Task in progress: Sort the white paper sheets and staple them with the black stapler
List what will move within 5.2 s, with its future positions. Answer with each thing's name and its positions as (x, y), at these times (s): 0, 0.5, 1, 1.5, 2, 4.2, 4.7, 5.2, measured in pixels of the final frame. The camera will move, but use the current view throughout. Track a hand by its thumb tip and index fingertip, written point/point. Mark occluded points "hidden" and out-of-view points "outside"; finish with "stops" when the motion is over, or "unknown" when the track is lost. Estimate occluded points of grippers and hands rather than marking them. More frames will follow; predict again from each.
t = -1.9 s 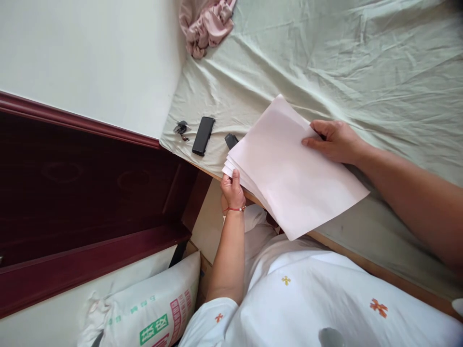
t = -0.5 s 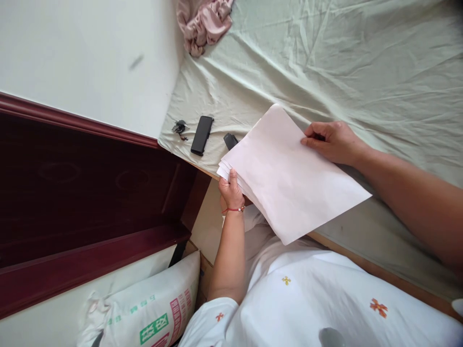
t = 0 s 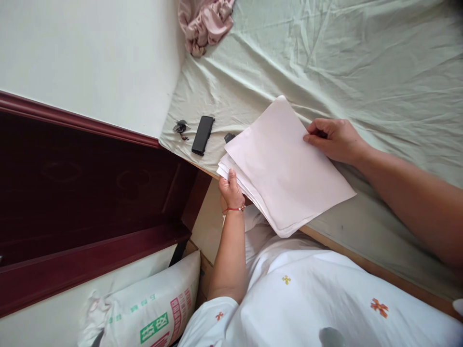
stack of white paper sheets: (287, 169) (285, 173) (286, 174) (282, 173) (242, 154) (271, 143) (275, 157) (277, 142)
left hand: (231, 167)/(231, 164) (235, 168)/(237, 167) (244, 169)/(241, 170) (242, 166)/(239, 167) (212, 174)/(218, 168) unknown
right hand: (302, 140)/(308, 141) (299, 145)/(307, 145) (298, 146)/(306, 147) (299, 147)/(304, 147) (299, 135)/(303, 152) (305, 146)/(294, 133) (302, 139)/(299, 134) (303, 137)/(301, 126)

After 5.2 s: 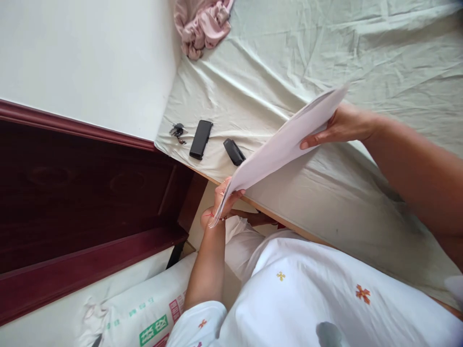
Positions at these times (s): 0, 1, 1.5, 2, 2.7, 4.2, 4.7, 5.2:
stack of white paper sheets: (277, 152) (286, 162) (297, 157) (292, 141) (300, 174) stops
right hand: (302, 150)/(299, 138) (315, 173)/(316, 165) (321, 162)/(321, 148) (305, 151)/(303, 133) (327, 132)/(329, 105) (301, 140)/(302, 143) (300, 137)/(302, 141) (304, 138)/(303, 141)

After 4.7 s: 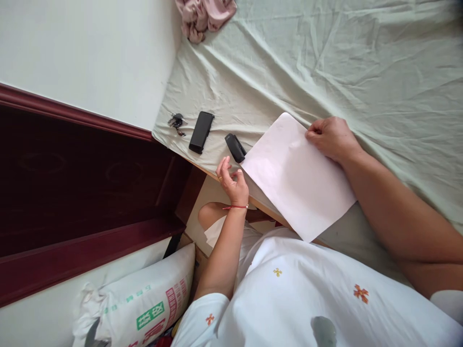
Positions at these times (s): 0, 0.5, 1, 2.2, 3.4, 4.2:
stack of white paper sheets: (299, 176) (300, 176) (300, 175) (291, 161) stops
left hand: (240, 169)/(230, 157) (241, 174)/(240, 154) (242, 177)/(241, 154) (238, 173)/(241, 169) (247, 171)/(246, 182) (252, 172)/(248, 177)
right hand: (306, 136)/(309, 140) (311, 137)/(310, 140) (313, 136)/(309, 140) (306, 122)/(311, 125) (302, 134)/(305, 131) (302, 135)/(309, 132)

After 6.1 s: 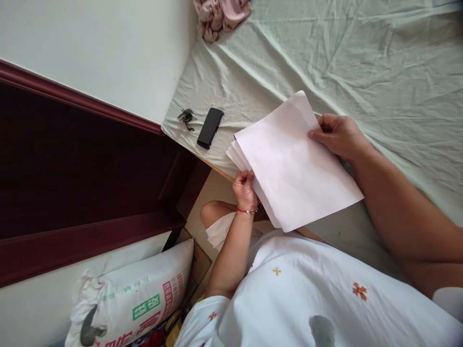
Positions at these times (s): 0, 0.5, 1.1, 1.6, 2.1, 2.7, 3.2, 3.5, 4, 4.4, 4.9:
left hand: (254, 170)/(251, 176) (255, 170)/(247, 177) (247, 169)/(235, 169) (251, 170)/(247, 166) (251, 169)/(249, 167) (254, 170)/(250, 167) (251, 169)/(249, 166) (253, 169)/(250, 166) (253, 168)/(250, 166) (252, 169)/(252, 166) (264, 169)/(258, 167)

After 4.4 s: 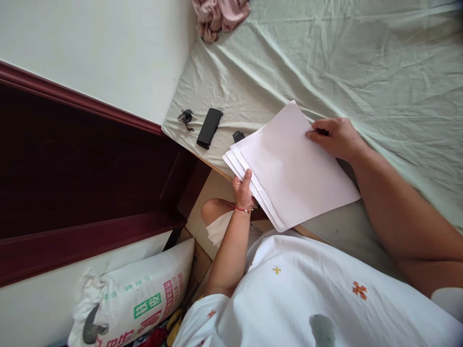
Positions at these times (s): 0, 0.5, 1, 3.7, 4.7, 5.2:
stack of white paper sheets: (291, 169) (291, 169) (237, 145) (271, 151) (255, 153) (286, 195)
left hand: (250, 169)/(250, 166) (261, 169)/(256, 167) (215, 164)/(221, 160) (247, 190)/(238, 186) unknown
right hand: (307, 136)/(311, 139) (304, 137)/(309, 140) (299, 130)/(309, 142) (307, 152)/(309, 147) (299, 150)/(299, 138) (301, 169)/(286, 154)

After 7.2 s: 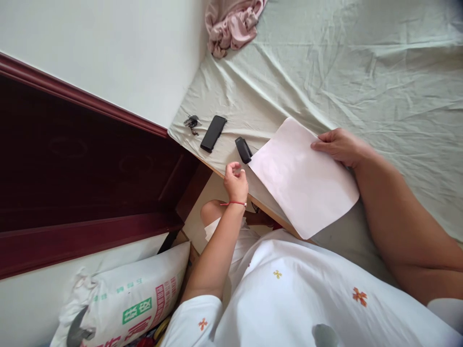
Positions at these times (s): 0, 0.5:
left hand: (243, 168)/(241, 163) (249, 159)/(248, 153)

